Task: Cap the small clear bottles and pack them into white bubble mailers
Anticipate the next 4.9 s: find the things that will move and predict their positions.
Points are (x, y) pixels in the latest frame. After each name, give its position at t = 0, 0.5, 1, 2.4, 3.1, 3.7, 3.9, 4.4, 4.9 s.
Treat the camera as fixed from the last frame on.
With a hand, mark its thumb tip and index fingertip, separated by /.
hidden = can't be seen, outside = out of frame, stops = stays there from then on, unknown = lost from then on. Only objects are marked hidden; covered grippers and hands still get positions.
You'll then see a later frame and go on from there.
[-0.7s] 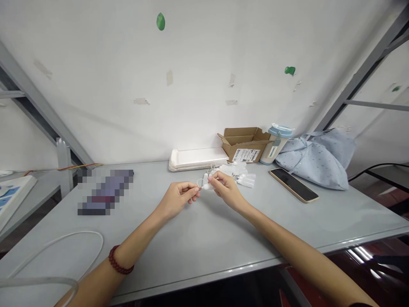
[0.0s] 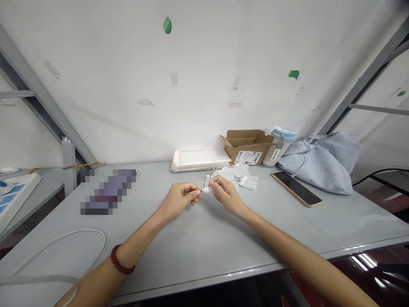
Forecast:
small clear bottle with white cap and key ring: (209, 189) (206, 189) (183, 182) hidden hidden hidden hidden hidden hidden
left hand: (203, 191)/(202, 197) (198, 189)/(198, 197) (178, 189)/(174, 197) (190, 185)/(193, 184) (192, 184)/(191, 190) (193, 183)/(191, 191) (193, 183)/(190, 191) (194, 185)/(190, 193) (194, 182)/(194, 187)
right hand: (211, 181)/(212, 189) (207, 184)/(208, 188) (219, 181)/(213, 175) (213, 178)/(209, 177) (213, 178)/(210, 177) (212, 178)/(208, 179) (213, 178)/(208, 180) (210, 181)/(207, 184) (212, 179)/(208, 179)

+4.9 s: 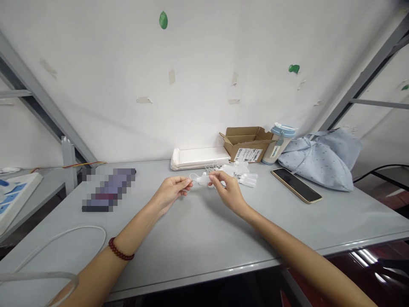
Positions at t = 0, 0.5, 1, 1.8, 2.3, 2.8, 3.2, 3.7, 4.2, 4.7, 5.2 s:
small clear bottle with white cap and key ring: (203, 180) (202, 181) (203, 185) (198, 185) (194, 190) (192, 187) (185, 184) (182, 187) stops
small clear bottle with white cap and key ring: hidden hidden hidden hidden hidden (202, 178) (202, 178) (210, 172) (211, 171) (207, 175) (206, 176)
left hand: (193, 180)/(193, 185) (195, 183)/(193, 189) (197, 186)/(194, 192) (191, 187)/(189, 195) (189, 195)/(179, 201) (194, 190)/(197, 183) (187, 187)/(188, 179) (186, 188)/(186, 176) (193, 184)/(193, 173) (193, 178)/(194, 182) (195, 180)/(195, 186)
right hand: (211, 176)/(207, 177) (210, 177)/(206, 179) (210, 180)/(207, 181) (206, 182)/(204, 186) (196, 201)/(196, 183) (197, 199)/(197, 185) (198, 197)/(197, 190) (216, 173)/(210, 173) (217, 169)/(216, 168) (215, 169)/(215, 174) (214, 171)/(214, 175)

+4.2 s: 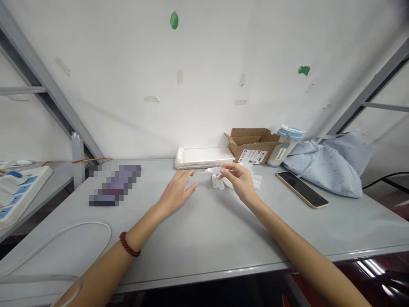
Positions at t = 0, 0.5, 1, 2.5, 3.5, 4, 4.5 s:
small clear bottle with white cap and key ring: (215, 171) (212, 175) (211, 176) (210, 184) (210, 184) (195, 194) (190, 187)
left hand: (197, 183)/(198, 172) (197, 177)/(198, 181) (199, 179)/(199, 185) (202, 186)/(199, 194) (201, 185)/(200, 191) (183, 197)/(179, 203) (176, 195)/(170, 194)
right hand: (222, 169)/(221, 168) (220, 169)/(219, 174) (219, 171)/(218, 174) (216, 177)/(218, 182) (216, 175)/(218, 180) (216, 180)/(213, 179) (214, 186)/(214, 184)

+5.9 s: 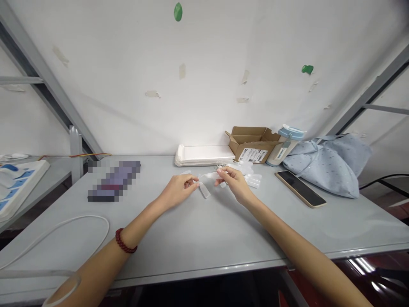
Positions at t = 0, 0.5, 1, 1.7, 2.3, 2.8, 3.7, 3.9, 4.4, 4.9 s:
small clear bottle with white cap and key ring: (213, 176) (213, 178) (212, 178) (212, 179) (211, 182) (210, 183) (210, 182) (210, 182) (210, 181) (209, 178)
left hand: (199, 183)/(200, 183) (201, 180)/(200, 185) (202, 180)/(201, 185) (202, 180)/(201, 186) (203, 183)/(200, 190) (203, 183)/(200, 191) (203, 181)/(198, 189) (203, 180)/(198, 190) (204, 180)/(199, 187) (200, 177)/(198, 183)
right hand: (219, 169)/(217, 176) (218, 170)/(217, 178) (218, 170)/(216, 178) (217, 171)/(216, 179) (214, 174)/(222, 190) (213, 176)/(221, 192) (212, 175)/(222, 190) (212, 175)/(221, 189) (213, 175)/(216, 187) (211, 179)/(212, 182)

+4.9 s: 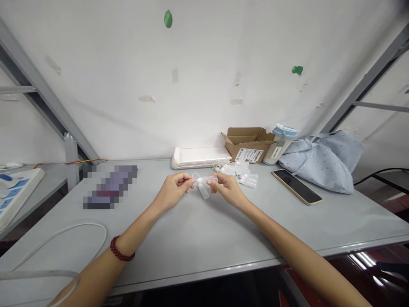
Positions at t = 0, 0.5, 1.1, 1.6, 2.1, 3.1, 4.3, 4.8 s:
small clear bottle with white cap and key ring: (205, 180) (197, 180) (184, 178) hidden hidden hidden hidden hidden
small clear bottle with white cap and key ring: (203, 191) (204, 191) (204, 188) (211, 183) stops
left hand: (197, 179)/(194, 186) (189, 178)/(185, 185) (176, 183)/(171, 191) (191, 189)/(188, 179) (193, 184)/(193, 181) (196, 182)/(198, 188) stops
right hand: (208, 181)/(208, 184) (206, 185)/(205, 176) (204, 198)/(200, 193) (211, 186)/(208, 185) (207, 182)/(210, 181) (209, 180)/(208, 181) stops

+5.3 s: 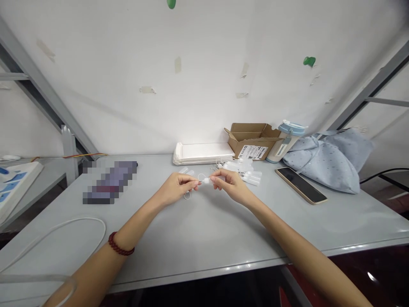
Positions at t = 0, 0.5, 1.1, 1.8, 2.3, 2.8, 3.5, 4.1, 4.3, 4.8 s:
small clear bottle with white cap and key ring: (211, 181) (209, 184) (209, 182) (209, 184) (201, 177) (195, 189) (197, 189) hidden hidden hidden
left hand: (200, 182)/(201, 189) (200, 185)/(197, 195) (200, 186)/(201, 188) (201, 183)/(198, 191) (192, 177)/(188, 183) (187, 186)/(181, 193) (196, 192)/(192, 192) (193, 186)/(188, 187) (194, 183)/(188, 188) (198, 180)/(198, 178)
right hand: (212, 178)/(210, 182) (209, 184)/(206, 184) (208, 184)/(207, 180) (208, 184)/(209, 183) (210, 180)/(211, 177) (221, 175)/(220, 175) (221, 180)/(219, 177) (219, 182)/(218, 179) (219, 178)/(217, 174) (219, 172)/(216, 170)

